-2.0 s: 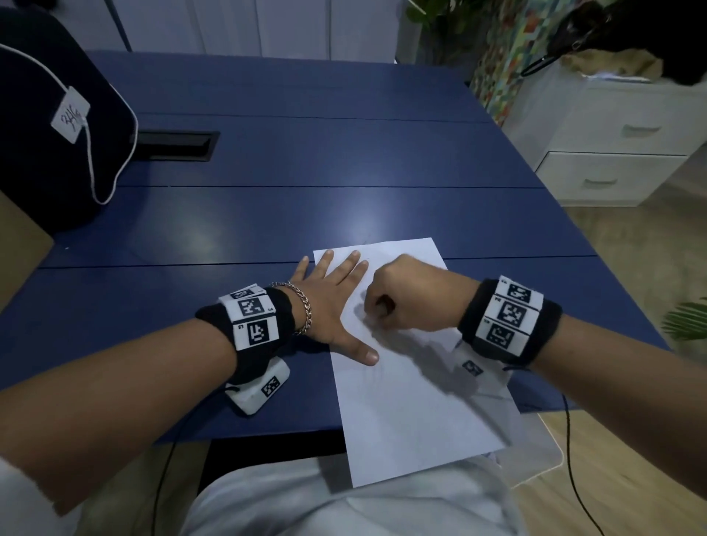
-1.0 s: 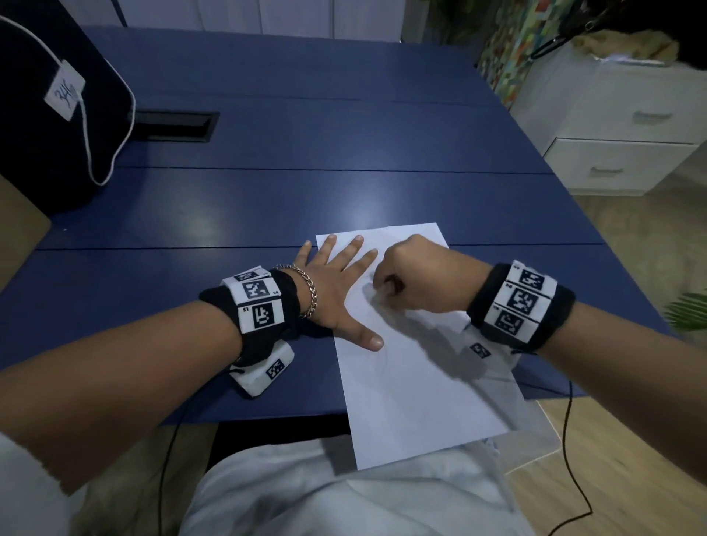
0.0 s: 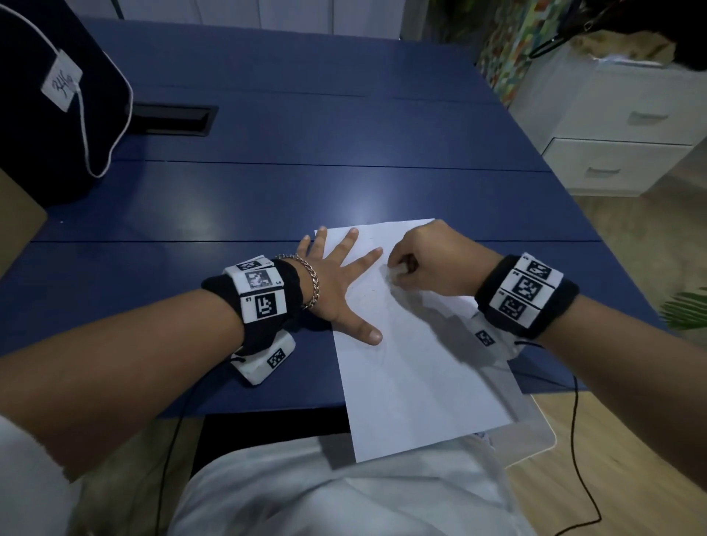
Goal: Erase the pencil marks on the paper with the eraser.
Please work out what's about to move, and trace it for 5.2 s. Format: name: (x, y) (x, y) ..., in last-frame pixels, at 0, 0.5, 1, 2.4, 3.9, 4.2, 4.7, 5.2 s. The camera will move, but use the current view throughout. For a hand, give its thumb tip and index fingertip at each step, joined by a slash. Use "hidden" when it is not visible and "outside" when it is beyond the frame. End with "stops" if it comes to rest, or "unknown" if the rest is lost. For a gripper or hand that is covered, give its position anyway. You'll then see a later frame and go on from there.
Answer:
small white eraser: (395, 271) (388, 285) (402, 270) (386, 292) (387, 303) (387, 295) (401, 283) (390, 301)
right hand: (402, 276)/(401, 279) (398, 294)/(403, 296) (409, 275)/(417, 280) (393, 295)/(387, 298) (397, 312)/(393, 313) (395, 301)/(387, 301) (406, 289)/(401, 287) (401, 307)/(396, 310)

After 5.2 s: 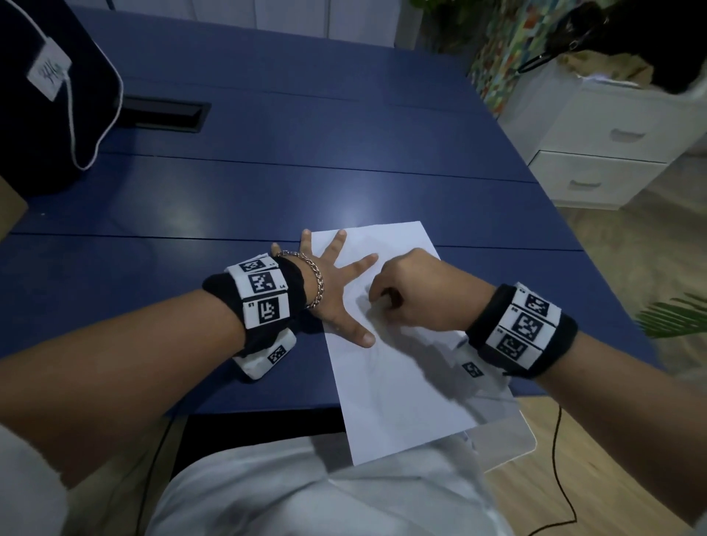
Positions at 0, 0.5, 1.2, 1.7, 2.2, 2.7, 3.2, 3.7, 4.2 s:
white paper sheet: (397, 330) (400, 308) (402, 309) (402, 309) (402, 309) (402, 309) (374, 334) (369, 330) (369, 330)
small white eraser: (380, 303) (394, 283) (374, 282) (384, 313) (394, 282) (390, 287) (421, 309) (416, 310) (383, 271)
left hand: (377, 343)/(373, 253) (363, 342)/(370, 259) (363, 347)/(369, 255) (362, 348)/(366, 252) (360, 349)/(366, 253) (360, 349)/(367, 254) (334, 325)/(369, 248) (368, 326)/(367, 244) (368, 324)/(362, 239)
right hand: (391, 309)/(386, 312) (404, 284)/(398, 288) (383, 286)/(390, 294) (395, 312)/(389, 320) (399, 287)/(392, 282) (400, 287)/(387, 287) (427, 316)/(421, 313) (426, 319)/(413, 314) (389, 279)/(378, 267)

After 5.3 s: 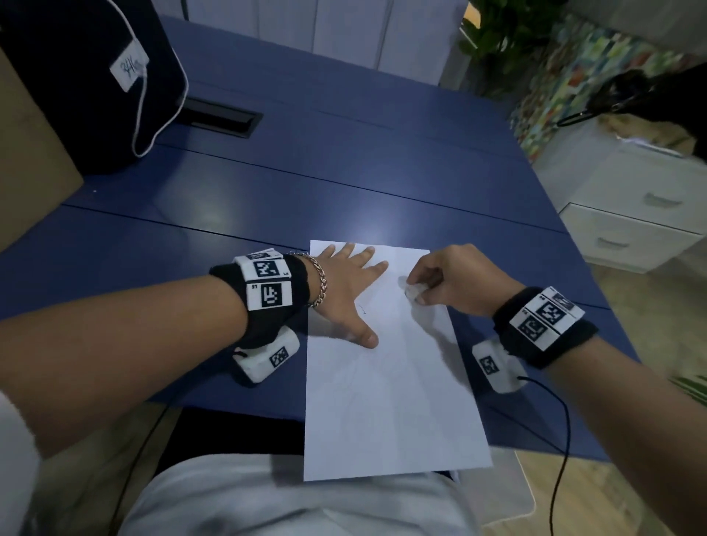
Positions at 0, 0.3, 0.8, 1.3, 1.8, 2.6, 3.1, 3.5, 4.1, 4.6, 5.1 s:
white paper sheet: (382, 349) (382, 349) (382, 349) (382, 349) (403, 355) (401, 356) (401, 356) (401, 356) (401, 356) (401, 356) (371, 356)
small white eraser: (414, 291) (403, 289) (398, 307) (432, 286) (411, 313) (427, 302) (418, 307) (421, 293) (418, 294) (413, 306) (422, 329)
left hand: (376, 344)/(383, 259) (377, 358)/(381, 267) (378, 359)/(381, 268) (376, 363)/(385, 274) (395, 354)/(406, 269) (396, 355)/(404, 271) (401, 354)/(406, 271) (401, 355)/(406, 271) (398, 353)/(405, 269) (400, 352)/(401, 268) (365, 350)/(401, 272)
right hand: (420, 301)/(412, 289) (406, 300)/(400, 286) (405, 311)/(397, 302) (430, 294)/(431, 281) (418, 317)/(406, 310) (437, 306)/(423, 302) (431, 308)/(415, 307) (431, 296)/(422, 294) (426, 298)/(417, 295) (424, 307)/(416, 309) (431, 336)/(422, 329)

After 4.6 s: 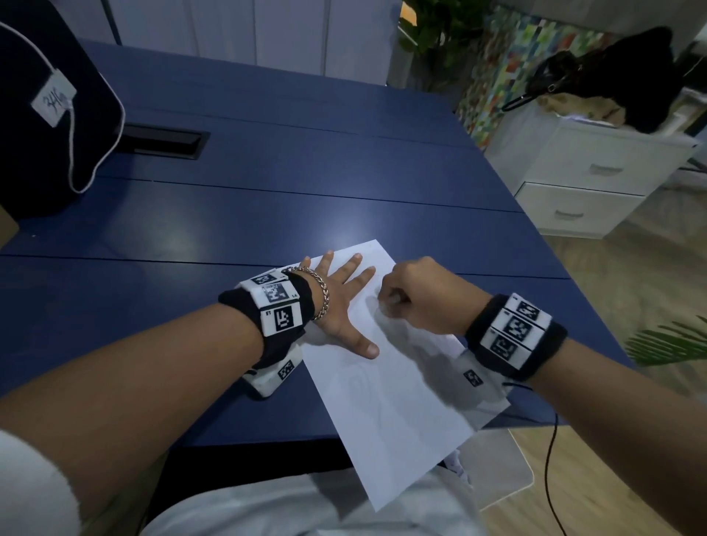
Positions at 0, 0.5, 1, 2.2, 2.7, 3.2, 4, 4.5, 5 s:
white paper sheet: (380, 356) (351, 362) (353, 359) (353, 359) (372, 352) (374, 347) (374, 347) (374, 347) (364, 343)
small white eraser: (386, 305) (396, 327) (389, 313) (396, 295) (384, 302) (377, 312) (363, 308) (385, 309) (454, 362)
left hand: (378, 354)/(369, 269) (343, 357)/(369, 274) (355, 366)/(373, 275) (365, 367)/(365, 268) (347, 361)/(360, 279) (350, 365)/(364, 270) (354, 363)/(352, 263) (351, 362)/(347, 258) (341, 339)/(358, 258)
right hand: (396, 305)/(389, 308) (406, 332)/(396, 327) (396, 317)/(384, 311) (399, 299)/(396, 297) (398, 303)/(388, 303) (384, 312)/(380, 315) (373, 309)/(370, 307) (394, 308)/(390, 309) (456, 370)/(454, 370)

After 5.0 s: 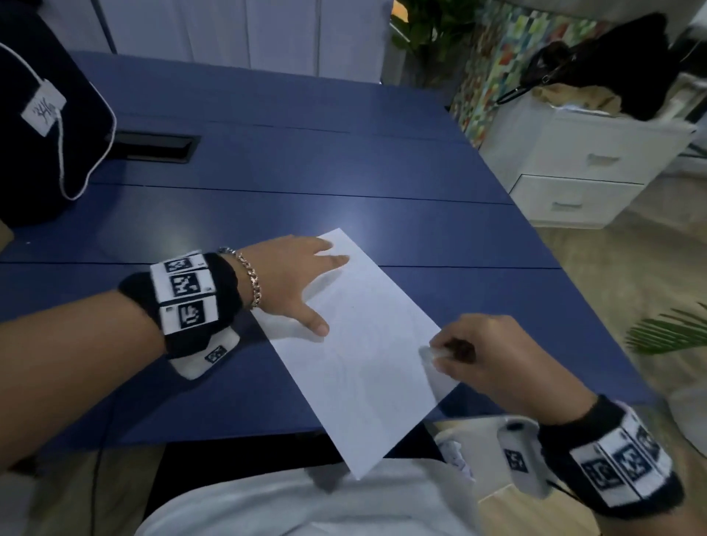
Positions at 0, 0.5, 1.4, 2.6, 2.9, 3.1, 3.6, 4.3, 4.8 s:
white paper sheet: (351, 337) (320, 339) (320, 334) (320, 334) (320, 334) (320, 334) (320, 334) (320, 334) (317, 320)
small white eraser: (439, 353) (412, 348) (354, 341) (387, 329) (391, 331) (381, 354) (366, 336) (377, 343) (388, 312)
left hand: (328, 334)/(346, 255) (297, 365)/(339, 282) (336, 395)/(354, 291) (336, 400)/(367, 296) (334, 401)/(366, 297) (334, 400)/(366, 297) (333, 399)/(360, 289) (336, 399)/(364, 295) (332, 382)/(365, 285)
right hand: (441, 361)/(439, 361) (413, 350)/(405, 353) (366, 344)/(357, 344) (393, 330)/(387, 332) (398, 334)/(392, 337) (391, 357)/(386, 364) (373, 340)/(379, 344) (390, 350)/(383, 351) (393, 312)/(388, 321)

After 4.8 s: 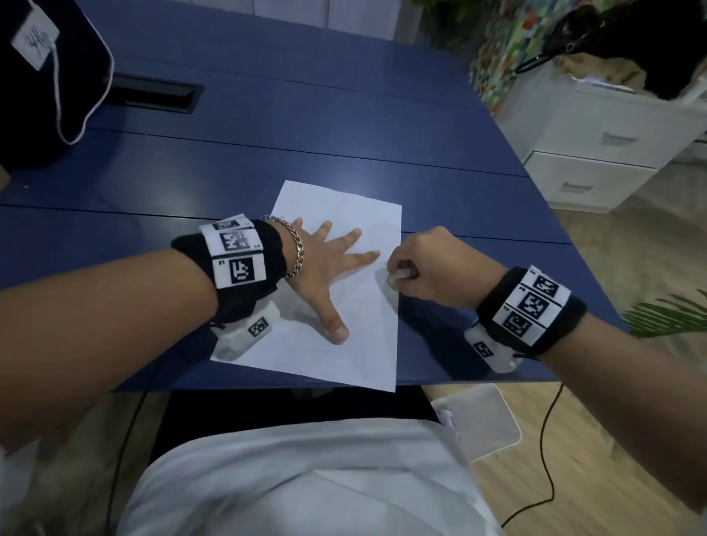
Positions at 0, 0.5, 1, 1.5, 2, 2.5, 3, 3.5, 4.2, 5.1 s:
white paper sheet: (326, 280) (325, 279) (325, 279) (325, 279) (322, 277) (316, 279) (316, 279) (316, 279) (319, 282) (321, 298)
small white eraser: (398, 275) (387, 293) (389, 287) (383, 316) (391, 293) (376, 302) (369, 287) (365, 305) (443, 308) (325, 277)
left hand: (339, 340)/(375, 248) (341, 350)/(373, 252) (342, 350)/(374, 252) (341, 349)/(374, 253) (339, 355)/(373, 254) (341, 361)/(362, 252) (341, 360)/(361, 251) (339, 360)/(361, 253) (298, 299)/(315, 215) (297, 349)/(305, 245)
right hand: (403, 275)/(397, 284) (393, 298)/(385, 298) (397, 291)/(389, 293) (395, 319)/(389, 324) (398, 296)/(393, 299) (383, 307)/(389, 311) (379, 290)/(385, 297) (375, 309)/(378, 317) (441, 309)/(444, 314) (333, 284)/(330, 281)

